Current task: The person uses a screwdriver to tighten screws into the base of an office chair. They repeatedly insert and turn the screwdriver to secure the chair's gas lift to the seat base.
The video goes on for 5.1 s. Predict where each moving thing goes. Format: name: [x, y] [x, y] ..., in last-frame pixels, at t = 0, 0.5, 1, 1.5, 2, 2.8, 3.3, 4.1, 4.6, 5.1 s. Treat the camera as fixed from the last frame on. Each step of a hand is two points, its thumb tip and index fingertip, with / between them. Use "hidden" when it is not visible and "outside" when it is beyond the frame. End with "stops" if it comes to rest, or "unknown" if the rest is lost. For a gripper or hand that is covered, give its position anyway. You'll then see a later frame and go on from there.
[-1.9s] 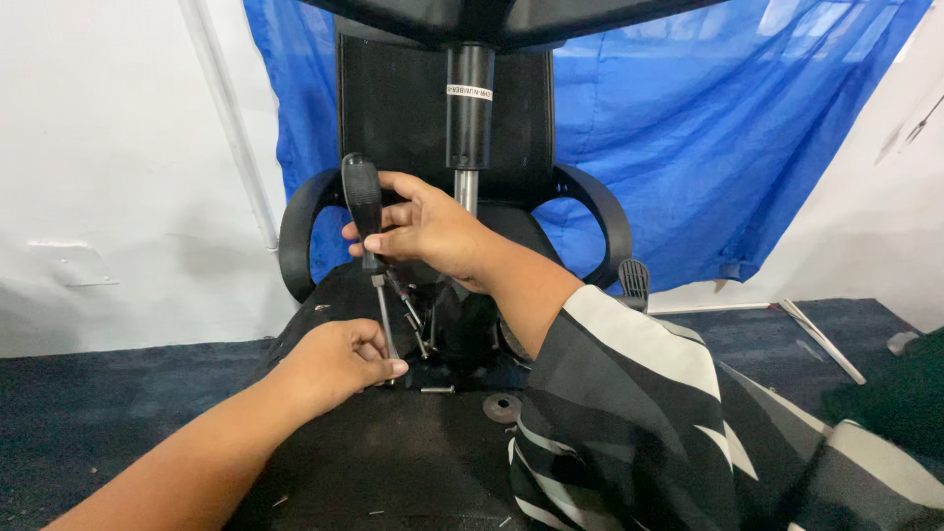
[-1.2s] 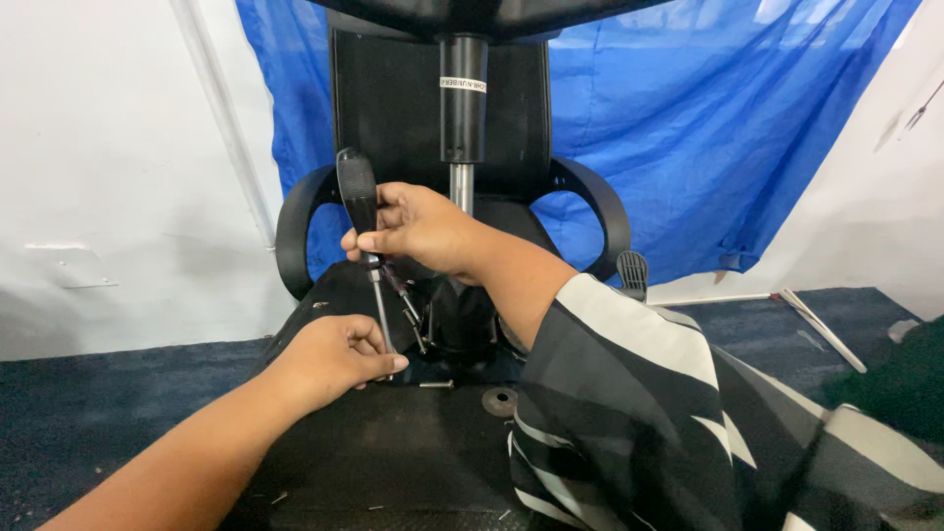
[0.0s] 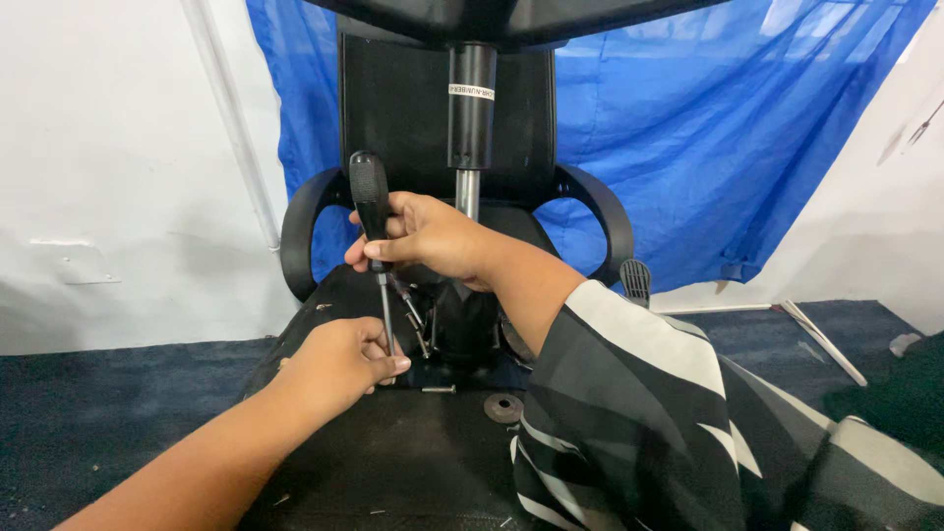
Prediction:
black-handled screwdriver: [378, 248] [379, 248] [366, 249] [369, 247] [368, 248] [366, 248] [364, 252] [380, 228] [379, 235] [377, 236]
right hand: [367, 249]/[354, 219] [354, 262]/[359, 209] [362, 254]/[350, 236] [360, 250]/[346, 238] [349, 263]/[360, 241] [348, 261]/[349, 256] [354, 273]/[382, 254] [367, 230]/[380, 225] [363, 239]/[375, 228] [363, 240]/[372, 229]

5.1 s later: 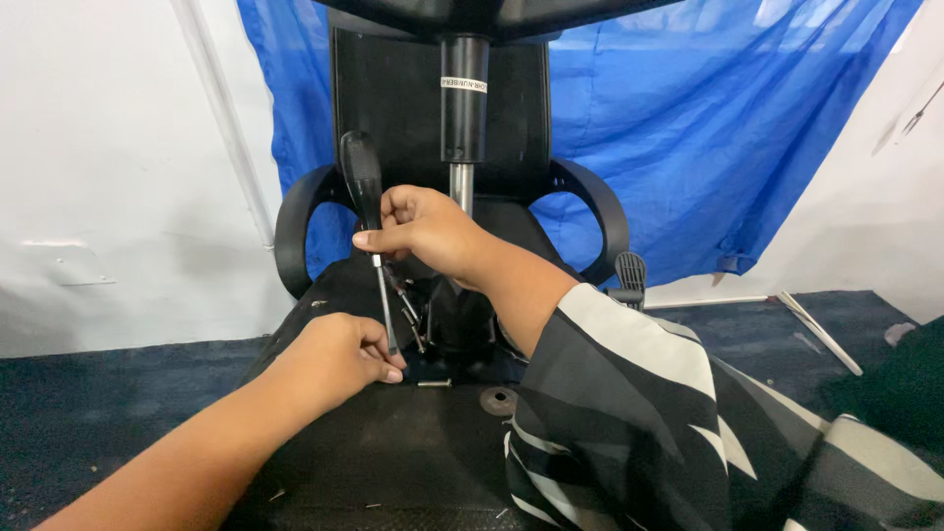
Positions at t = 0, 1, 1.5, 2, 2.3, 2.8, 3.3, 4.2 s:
left hand: [395, 376]/[395, 369] [394, 359]/[380, 370] [398, 360]/[386, 370] [389, 368]/[387, 369] [388, 370]/[390, 361] [384, 368]/[374, 361] [390, 364]/[380, 364] [395, 362]/[383, 365]
right hand: [357, 237]/[367, 226] [358, 244]/[366, 229] [358, 244]/[368, 230] [358, 245]/[365, 229] [359, 245]/[356, 227] [369, 247]/[359, 233] stops

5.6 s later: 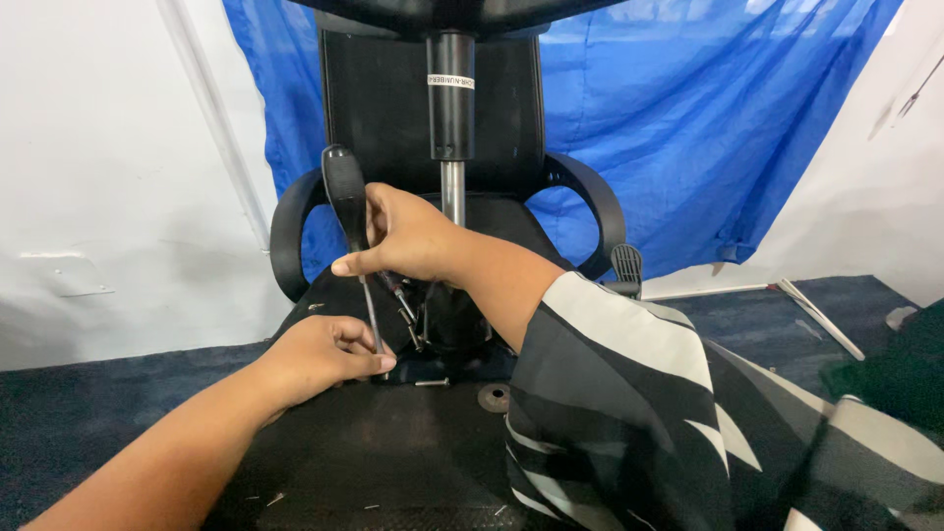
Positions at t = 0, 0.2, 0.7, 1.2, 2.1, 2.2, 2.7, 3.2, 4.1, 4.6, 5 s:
black-handled screwdriver: [357, 245] [359, 245] [355, 256] [363, 245] [348, 247] [354, 245] [388, 221] [376, 254] [506, 352] [516, 345] [511, 357]
left hand: [390, 363]/[384, 365] [391, 364]/[385, 367] [391, 356]/[377, 366] [388, 361]/[382, 351] [387, 369]/[378, 357] [389, 370]/[378, 358] [388, 380]/[393, 367] [391, 377]/[395, 359] [387, 384]/[391, 331] [387, 391]/[405, 310] [387, 384]/[391, 365]
right hand: [335, 272]/[349, 225] [337, 276]/[357, 215] [354, 272]/[344, 217] [356, 234]/[349, 208] [351, 254]/[341, 214] [346, 256]/[343, 217] [378, 202]/[382, 178] [350, 259]/[364, 212] [504, 362]/[506, 339] [534, 343]/[538, 332] [525, 349]/[527, 341]

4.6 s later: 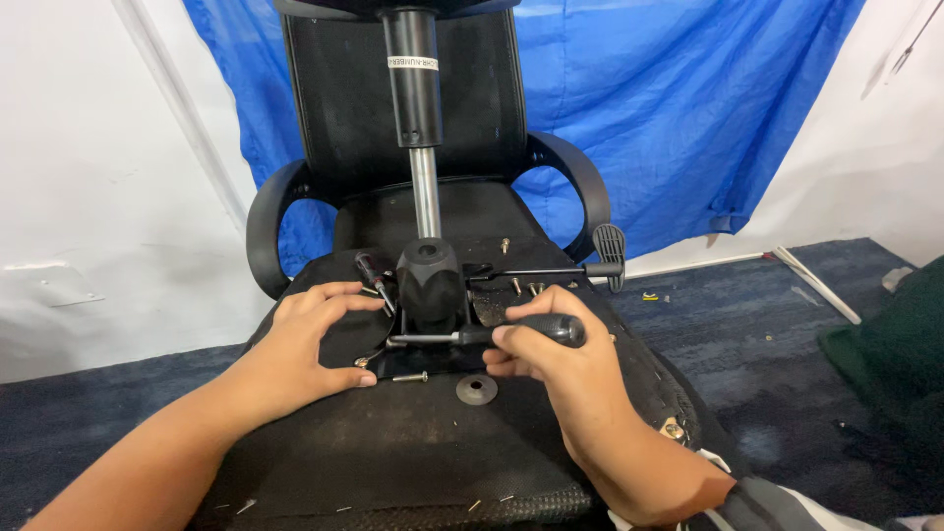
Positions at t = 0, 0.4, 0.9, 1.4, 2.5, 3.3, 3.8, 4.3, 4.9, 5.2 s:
black-handled screwdriver: [490, 335] [485, 348] [491, 348] [485, 339] [368, 238] [350, 241] stops
left hand: [368, 387]/[382, 305] [368, 380]/[372, 360] [367, 380]/[371, 316] [371, 379]/[375, 321] [358, 350]/[357, 343] [370, 356]/[363, 356] [373, 354]/[362, 361] [373, 352]/[364, 360] [375, 357]/[356, 366] [376, 355]/[356, 366]
right hand: [507, 332]/[512, 321] [498, 339]/[501, 331] [516, 330]/[514, 329] [512, 328]/[514, 319] [352, 204]/[357, 187] [329, 179]/[346, 162] [326, 209]/[343, 178] [326, 216]/[343, 175] [319, 222]/[340, 187] [325, 227]/[340, 196]

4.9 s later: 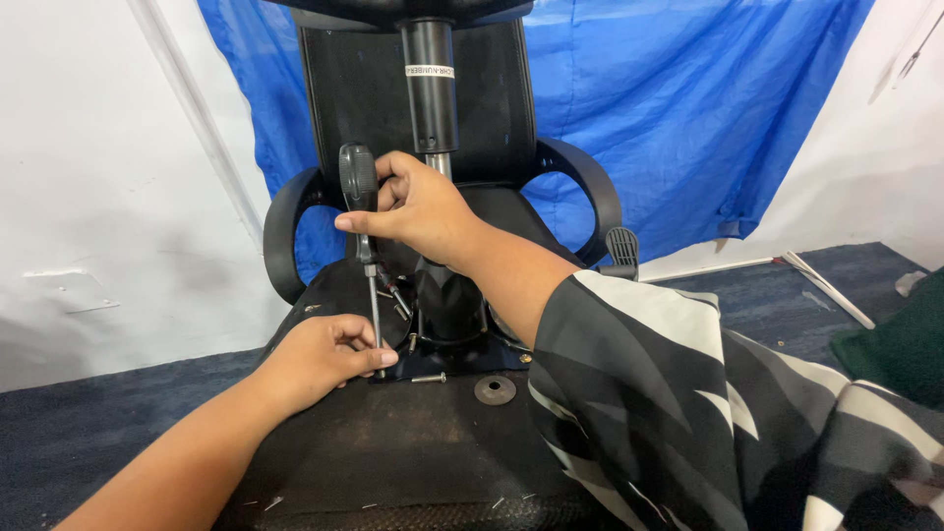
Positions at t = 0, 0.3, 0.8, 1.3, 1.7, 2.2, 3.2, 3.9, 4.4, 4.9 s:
left hand: [393, 358]/[374, 367] [394, 356]/[374, 367] [391, 360]/[382, 358] [391, 362]/[375, 366] [392, 360]/[380, 360] [377, 334]/[382, 326] [393, 349]/[376, 347] [380, 369]/[381, 366] [403, 368]/[372, 374] [383, 368]/[389, 365]
right hand: [340, 224]/[359, 189] [345, 229]/[358, 199] [344, 230]/[360, 188] [347, 237]/[350, 204] [343, 243]/[359, 203] [350, 238]/[351, 195] [352, 229]/[358, 201] [354, 232]/[365, 191] [355, 233]/[363, 191] [362, 257]/[359, 200]

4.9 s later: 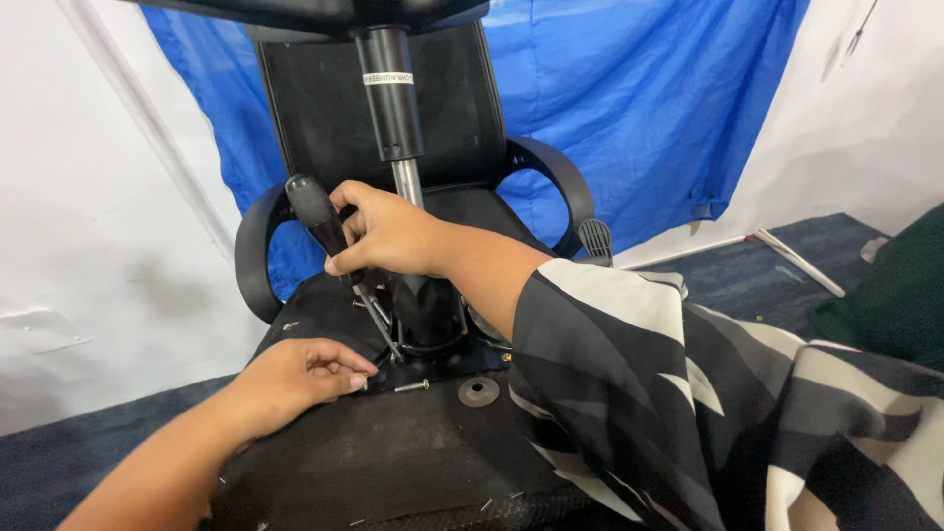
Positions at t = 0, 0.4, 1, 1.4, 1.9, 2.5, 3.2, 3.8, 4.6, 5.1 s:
left hand: [364, 381]/[371, 377] [371, 385]/[380, 378] [370, 386]/[373, 385] [369, 391]/[367, 378] [355, 409]/[367, 385] [360, 377]/[354, 367] [371, 382]/[359, 374] [373, 380]/[354, 381] [369, 383]/[349, 380] [369, 385]/[361, 376]

